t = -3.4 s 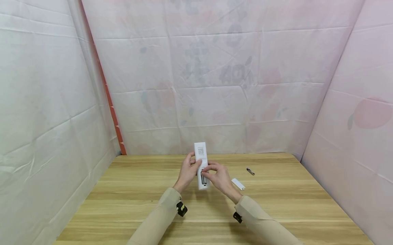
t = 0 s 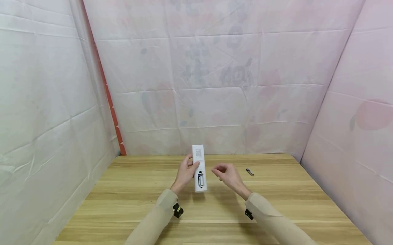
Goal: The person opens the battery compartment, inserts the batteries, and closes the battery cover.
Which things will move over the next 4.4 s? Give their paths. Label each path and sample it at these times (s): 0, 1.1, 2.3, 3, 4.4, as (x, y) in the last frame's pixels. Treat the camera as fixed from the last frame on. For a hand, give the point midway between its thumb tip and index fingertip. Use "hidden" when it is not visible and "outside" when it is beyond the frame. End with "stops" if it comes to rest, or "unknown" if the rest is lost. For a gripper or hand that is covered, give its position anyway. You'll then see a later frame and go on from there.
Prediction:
dark battery: (250, 172) hidden (250, 171) (249, 173) (241, 170)
right hand: (218, 173) (247, 171) (258, 175) (257, 177) (249, 171)

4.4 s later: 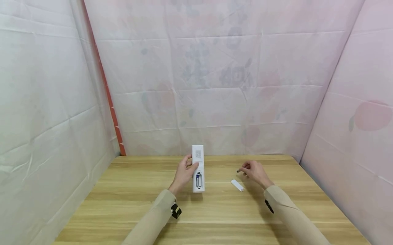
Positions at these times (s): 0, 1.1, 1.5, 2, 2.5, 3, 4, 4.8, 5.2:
dark battery: (241, 170) (228, 165) (228, 168) (230, 168) (234, 165) (233, 163) (228, 168) (219, 169) (214, 174)
right hand: (249, 171) (237, 171) (236, 172) (236, 171) (239, 167) (237, 166) (231, 168) (223, 172) (219, 178)

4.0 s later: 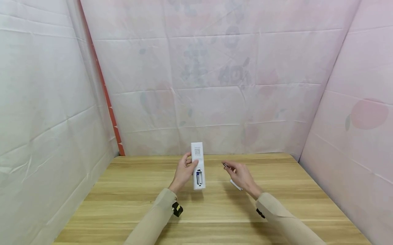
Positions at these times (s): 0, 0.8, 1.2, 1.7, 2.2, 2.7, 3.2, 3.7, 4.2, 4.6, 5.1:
dark battery: (227, 166) (218, 167) (213, 173) (208, 175) (208, 177) (207, 179) (205, 179) stops
right hand: (230, 167) (222, 170) (218, 176) (214, 179) (213, 180) (209, 184) stops

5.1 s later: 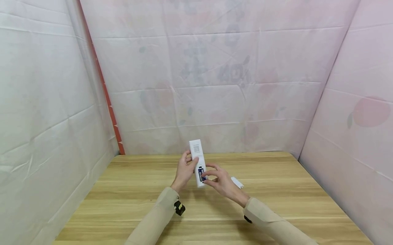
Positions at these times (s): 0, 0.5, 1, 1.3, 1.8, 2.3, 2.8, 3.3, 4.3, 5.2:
right hand: (209, 182) (209, 180) (212, 179) (212, 179) (212, 181) (211, 181) (211, 179) (212, 177) (215, 175) unknown

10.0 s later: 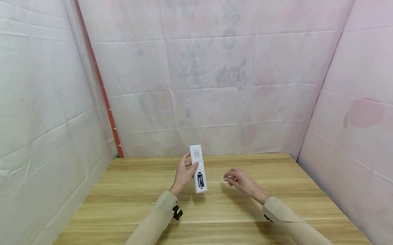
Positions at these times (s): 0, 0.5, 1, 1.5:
white battery cover: (228, 178) (220, 178) (219, 175) hidden
right hand: (231, 182) (227, 177) (224, 173) unknown

